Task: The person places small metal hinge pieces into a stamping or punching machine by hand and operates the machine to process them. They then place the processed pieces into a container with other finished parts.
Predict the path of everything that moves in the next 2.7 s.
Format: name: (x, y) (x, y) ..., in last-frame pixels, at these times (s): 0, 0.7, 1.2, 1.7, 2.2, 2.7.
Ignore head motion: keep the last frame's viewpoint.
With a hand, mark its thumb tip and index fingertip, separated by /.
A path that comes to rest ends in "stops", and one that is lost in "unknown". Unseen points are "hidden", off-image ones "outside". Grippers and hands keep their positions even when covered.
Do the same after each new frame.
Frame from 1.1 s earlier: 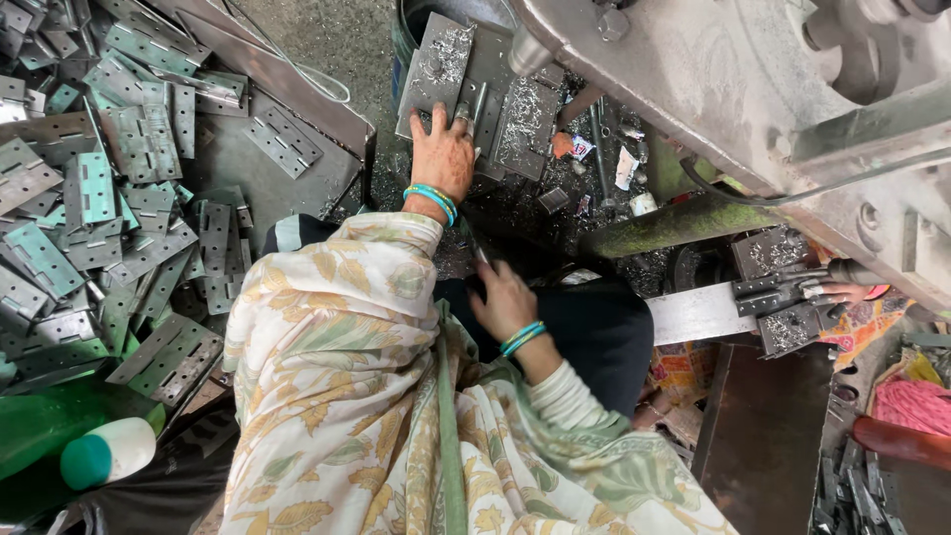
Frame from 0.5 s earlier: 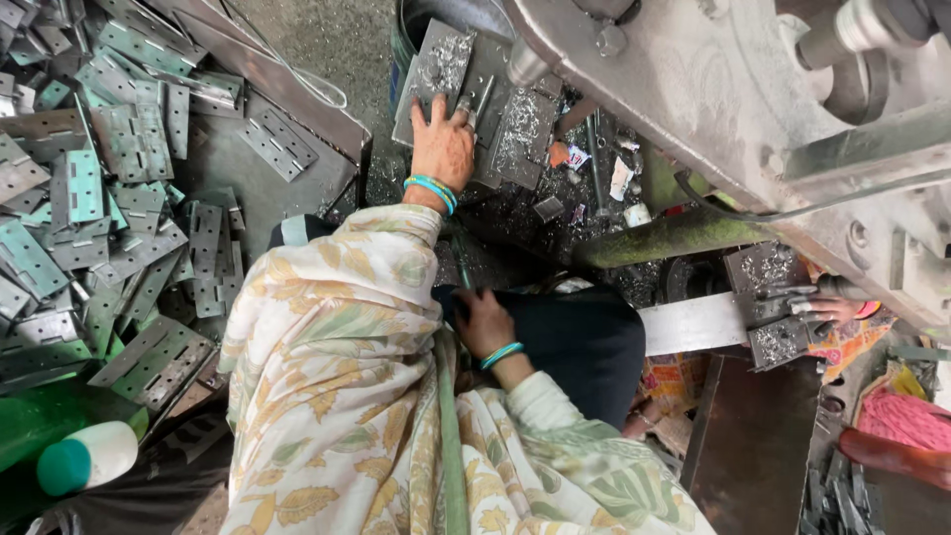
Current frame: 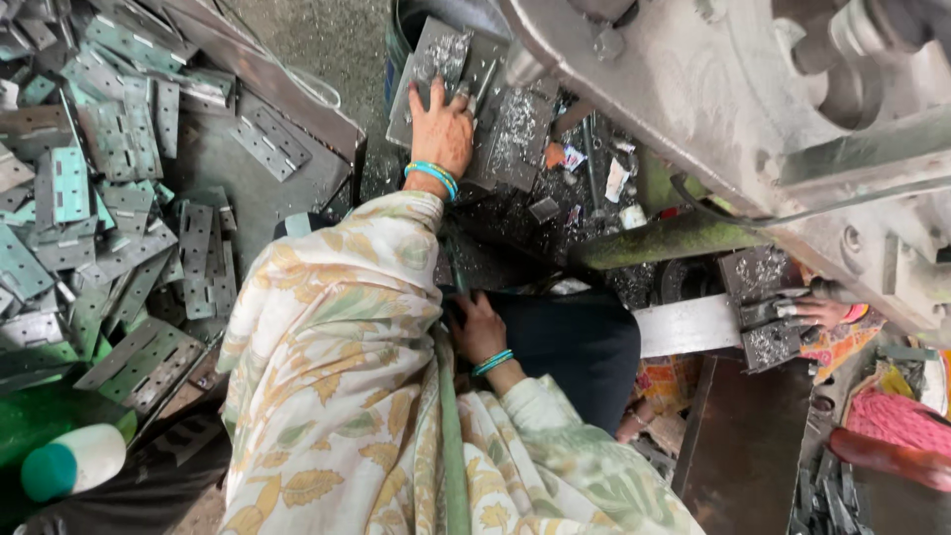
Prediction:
steel hinge with holes: (270, 143) (270, 143) (270, 143) (291, 157) (266, 195) (468, 131)
bent metal machine lever: (456, 267) (459, 263) (455, 242) (458, 235) (459, 243) (463, 248)
left hand: (468, 124)/(468, 106) (472, 141)/(474, 113) (282, 165)/(271, 141) (298, 169)/(267, 128) (257, 179)/(238, 160) (449, 171)/(473, 154)
right hand: (452, 315)/(452, 295) (456, 314)/(460, 293) (456, 291)/(456, 269) (457, 289)/(459, 266) (454, 295)/(457, 273) (456, 298)/(458, 274)

